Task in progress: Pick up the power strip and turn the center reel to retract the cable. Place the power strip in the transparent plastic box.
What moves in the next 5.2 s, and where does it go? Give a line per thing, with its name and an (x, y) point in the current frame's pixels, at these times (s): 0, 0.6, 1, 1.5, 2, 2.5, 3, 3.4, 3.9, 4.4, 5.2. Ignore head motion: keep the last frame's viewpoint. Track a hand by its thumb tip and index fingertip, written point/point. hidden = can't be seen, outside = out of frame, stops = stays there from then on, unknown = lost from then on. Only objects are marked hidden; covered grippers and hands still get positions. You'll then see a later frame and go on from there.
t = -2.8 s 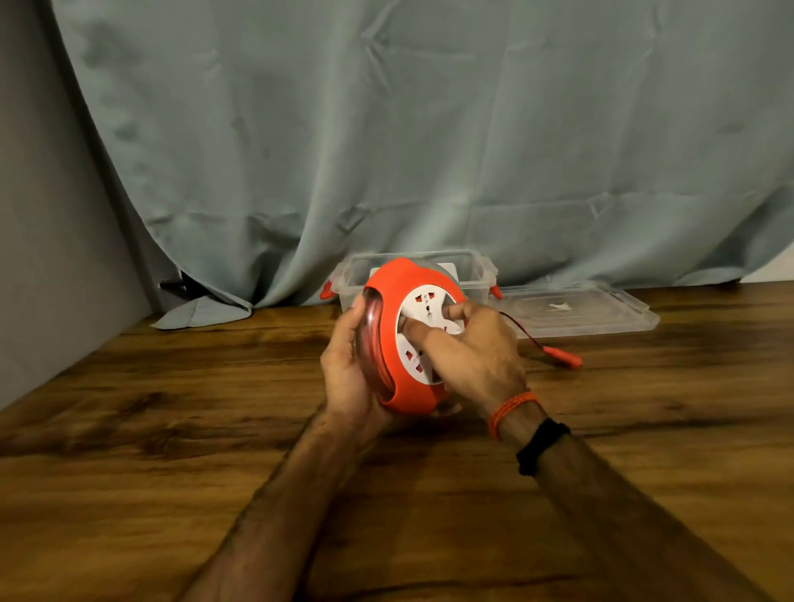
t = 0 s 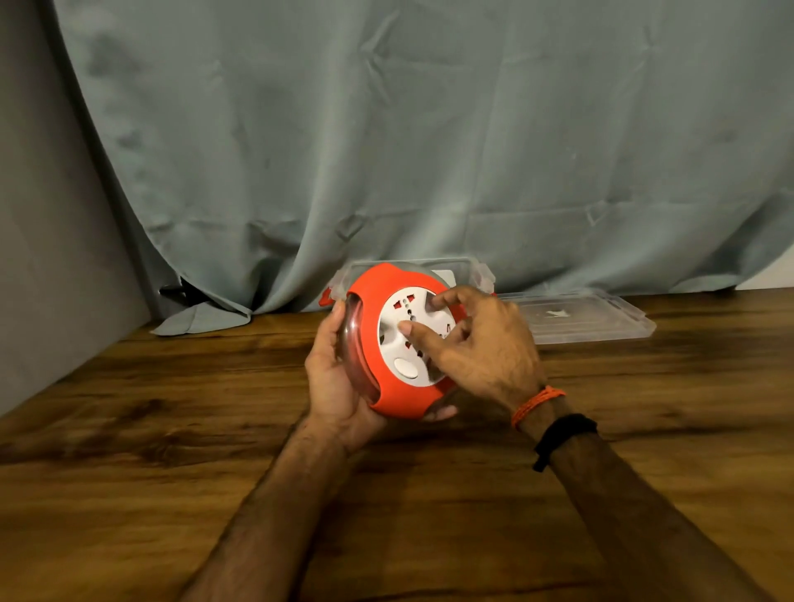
orange and white round power strip reel: (401, 340) (407, 346) (407, 349) (382, 375) (259, 421) (216, 430) (206, 429) stops
transparent plastic box with red latches: (434, 278) (434, 278) (434, 278) (434, 278) (434, 278) (434, 278) (434, 278) (434, 278) (412, 287) (411, 294) (484, 421)
left hand: (354, 300)/(428, 305) (343, 302)/(424, 302) (344, 300)/(422, 308) (342, 353)/(355, 353) (226, 417)/(199, 413) (170, 412)/(149, 415) (206, 375)/(169, 394) (333, 309)/(297, 315) (350, 268)/(318, 271) (361, 282)/(362, 283) (385, 375)/(355, 363)
right hand: (407, 321)/(433, 308) (443, 312)/(448, 292) (441, 310)/(439, 305) (425, 328)/(420, 347) (301, 377)/(303, 399) (261, 389)/(275, 386) (295, 380)/(314, 363) (422, 327)/(434, 310) (475, 272)/(498, 265) (470, 282)/(463, 284) (583, 364)/(565, 356)

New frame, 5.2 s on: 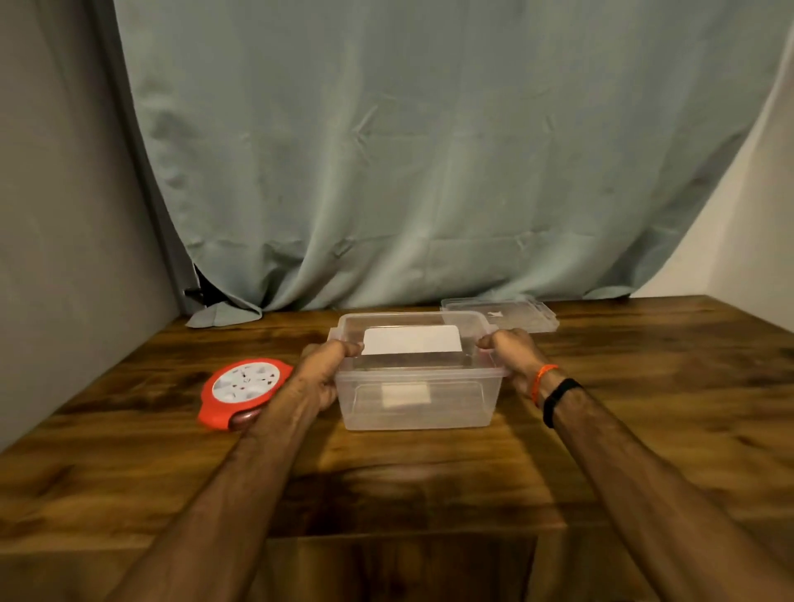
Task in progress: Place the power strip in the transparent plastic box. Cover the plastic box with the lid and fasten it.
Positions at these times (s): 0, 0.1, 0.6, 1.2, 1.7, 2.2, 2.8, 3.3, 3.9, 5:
orange and white round power strip reel: (246, 392) (246, 392) (246, 392) (246, 392) (252, 391) (240, 376) (316, 275) (419, 336) (409, 382) (407, 384)
transparent plastic box with red latches: (417, 372) (423, 382) (427, 393) (419, 383) (419, 383) (419, 383) (419, 383) (428, 395) (424, 397) (421, 394)
left hand: (364, 350)/(346, 344) (368, 363)/(359, 354) (362, 366)/(355, 365) (233, 334)/(212, 336) (220, 384)/(212, 388) (208, 386)/(196, 379) (272, 277)/(262, 269) (360, 344)/(359, 349) (350, 345)/(346, 344) (447, 286)/(436, 290)
right hand: (481, 345)/(475, 340) (487, 354)/(483, 349) (484, 351)/(496, 346) (322, 327)/(330, 320) (261, 367)/(276, 362) (248, 349)/(258, 355) (320, 251)/(330, 257) (426, 310)/(436, 317) (411, 364)/(412, 369) (535, 289)/(537, 285)

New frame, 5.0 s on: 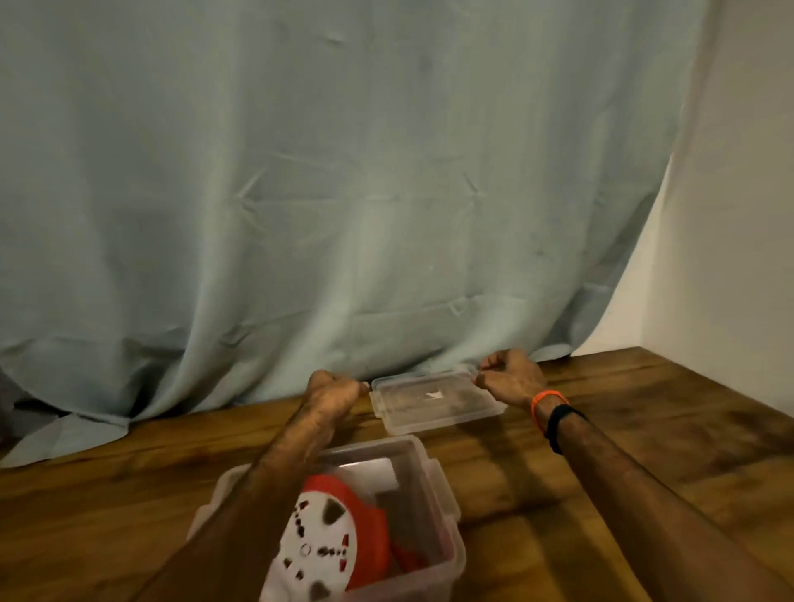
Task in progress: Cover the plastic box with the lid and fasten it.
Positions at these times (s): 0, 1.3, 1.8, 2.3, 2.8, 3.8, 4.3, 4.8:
transparent plastic box with red latches: (341, 528) (341, 528) (341, 528) (341, 528) (341, 528) (341, 528) (341, 528) (348, 553)
transparent plastic lid: (435, 400) (397, 379) (323, 409) (315, 411) (318, 466) (329, 509) stops
left hand: (368, 384)/(356, 389) (332, 378)/(317, 366) (209, 441)/(178, 432) (172, 443)/(169, 439) (198, 495)/(209, 464) (204, 543)/(213, 513) (217, 509)/(227, 498) (220, 502)/(220, 479)
right hand: (474, 379)/(477, 374) (475, 359)/(471, 352) (429, 405)/(423, 396) (436, 406)/(419, 384) (414, 435)/(410, 437) (426, 469)/(422, 452) (426, 476)/(410, 454) (410, 470)/(408, 437)

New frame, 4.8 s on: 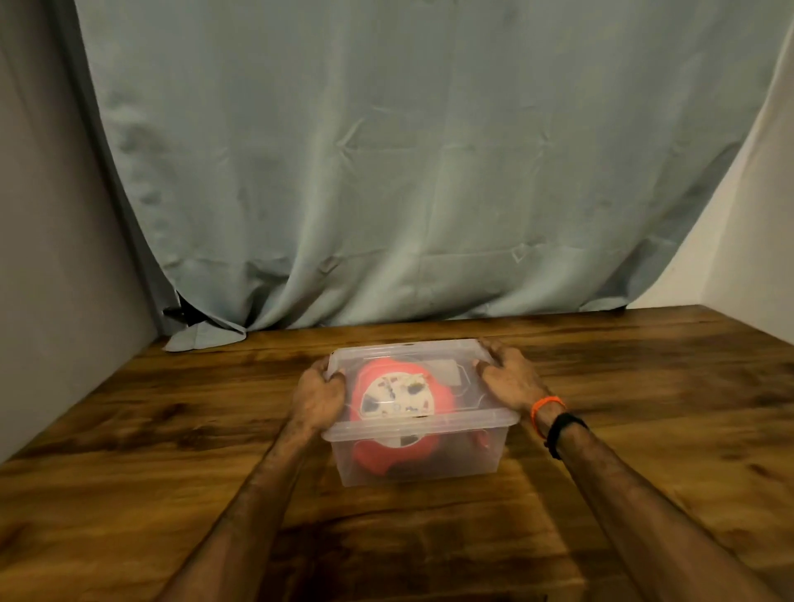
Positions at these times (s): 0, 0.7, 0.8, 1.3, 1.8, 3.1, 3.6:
transparent plastic box with red latches: (418, 432) (418, 431) (418, 431) (415, 429) (416, 429) (413, 416) (399, 349)
transparent plastic lid: (416, 387) (417, 387) (417, 386) (413, 385) (413, 386) (414, 379) (398, 313)
left hand: (341, 366)/(336, 356) (350, 381)/(341, 392) (348, 381)/(342, 392) (349, 380)/(332, 387) (343, 374)/(327, 381) (409, 413)/(402, 378) (392, 337)/(389, 317)
right hand: (477, 361)/(475, 341) (462, 378)/(481, 377) (459, 376)/(482, 375) (482, 349)/(496, 361) (480, 351)/(495, 361) (427, 414)/(423, 379) (407, 332)/(407, 315)

